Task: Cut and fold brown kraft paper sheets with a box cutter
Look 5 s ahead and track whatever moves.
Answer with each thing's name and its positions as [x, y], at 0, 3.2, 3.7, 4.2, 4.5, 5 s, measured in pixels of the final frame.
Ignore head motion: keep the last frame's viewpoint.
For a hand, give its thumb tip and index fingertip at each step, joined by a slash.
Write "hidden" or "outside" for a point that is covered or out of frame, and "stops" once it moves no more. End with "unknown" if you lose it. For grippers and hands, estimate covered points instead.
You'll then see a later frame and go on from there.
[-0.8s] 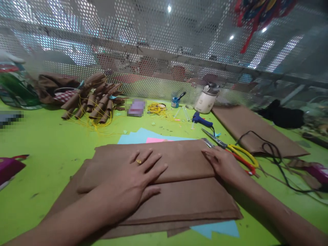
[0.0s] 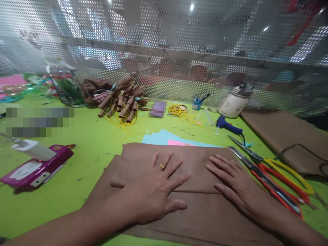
brown kraft paper sheet: [173, 167] [184, 176] [183, 171] [182, 167] stops
left hand: [185, 209]/[191, 175] [112, 196]/[116, 194] unknown
right hand: [218, 188]/[206, 167] [280, 222]/[272, 219] unknown

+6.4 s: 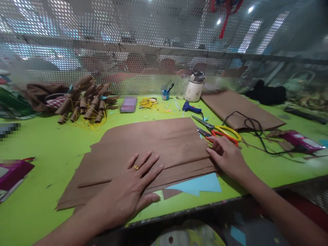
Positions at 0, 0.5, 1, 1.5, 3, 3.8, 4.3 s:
right hand: [210, 147]/[209, 138] [174, 190]/[167, 163] [186, 174]/[179, 160] [182, 152]/[182, 148] [184, 143]/[185, 145] [183, 144]/[184, 146] [185, 141]/[181, 141]

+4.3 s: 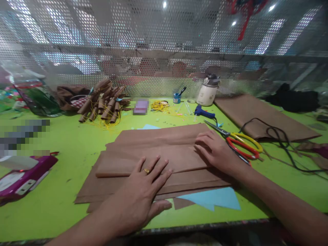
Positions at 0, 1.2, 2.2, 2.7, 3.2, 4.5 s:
left hand: [170, 204]/[175, 171] [166, 202]/[173, 171] [168, 199]/[175, 171] [169, 199]/[175, 170] [172, 204]/[174, 173] [78, 206]/[95, 181]
right hand: [197, 147]/[194, 146] [202, 191]/[200, 168] [191, 176]/[189, 152] [201, 174]/[199, 155] [180, 181]/[171, 162] [180, 184]/[172, 162]

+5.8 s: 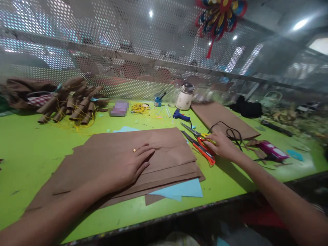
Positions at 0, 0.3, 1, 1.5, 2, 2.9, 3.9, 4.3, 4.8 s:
orange and black box cutter: [199, 149] [199, 149] [199, 149] [202, 142] [209, 140] [208, 159] [213, 160] [213, 163] [206, 162]
left hand: [149, 162]/[154, 151] [148, 162]/[154, 151] [146, 162]/[153, 152] [145, 160]/[154, 150] [146, 161]/[154, 150] [161, 161]/[168, 162] [166, 161]/[172, 157] stops
right hand: [205, 142]/[203, 141] [207, 144]/[205, 137] [211, 142]/[205, 136] [205, 148]/[199, 141] [216, 148]/[210, 142] [212, 164]/[205, 157] [217, 163]/[209, 158] [220, 167]/[212, 161] [211, 167]/[204, 161]

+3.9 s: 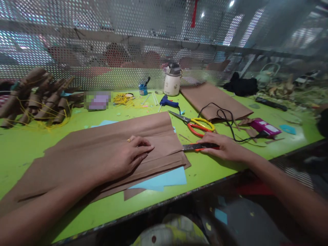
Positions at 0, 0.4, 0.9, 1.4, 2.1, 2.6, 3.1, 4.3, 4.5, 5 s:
orange and black box cutter: [196, 147] [196, 151] [189, 151] [183, 151] [175, 155] [173, 157] [160, 162] [149, 169] stops
left hand: [147, 154]/[155, 149] [146, 154]/[155, 149] [147, 152]/[155, 150] [146, 152]/[155, 150] [146, 152]/[155, 150] [147, 152]/[155, 149] [147, 152]/[155, 149] [107, 180]/[119, 177] [102, 181]/[117, 176] [98, 180]/[114, 176]
right hand: [203, 150]/[195, 144] [205, 153]/[197, 147] [196, 154]/[189, 149] [189, 156]/[182, 151] [180, 159]/[174, 155] [180, 164]/[173, 158] [166, 170]/[161, 163] [154, 175]/[151, 171] stops

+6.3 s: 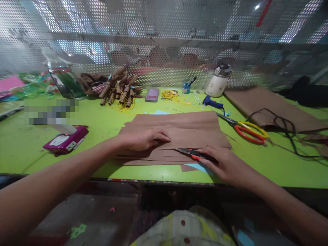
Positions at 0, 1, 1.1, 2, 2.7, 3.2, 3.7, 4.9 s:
orange and black box cutter: [193, 154] [165, 154] [162, 153] [139, 155] [135, 156] [150, 188] [237, 123] hidden
brown kraft paper strip: hidden hidden hidden hidden hidden [175, 140] [172, 138] [198, 119]
left hand: [165, 142]/[173, 143] [162, 143]/[172, 144] [162, 143]/[172, 144] [155, 147]/[170, 143] [158, 144]/[170, 144] [161, 143]/[171, 142] [171, 144]/[168, 148] [185, 112]/[186, 109]
right hand: [202, 160]/[195, 155] [171, 159]/[167, 155] [169, 159]/[164, 154] [142, 159]/[145, 152] [139, 161]/[142, 154] [163, 198]/[161, 190] [245, 129]/[244, 121] [202, 121]/[200, 122]

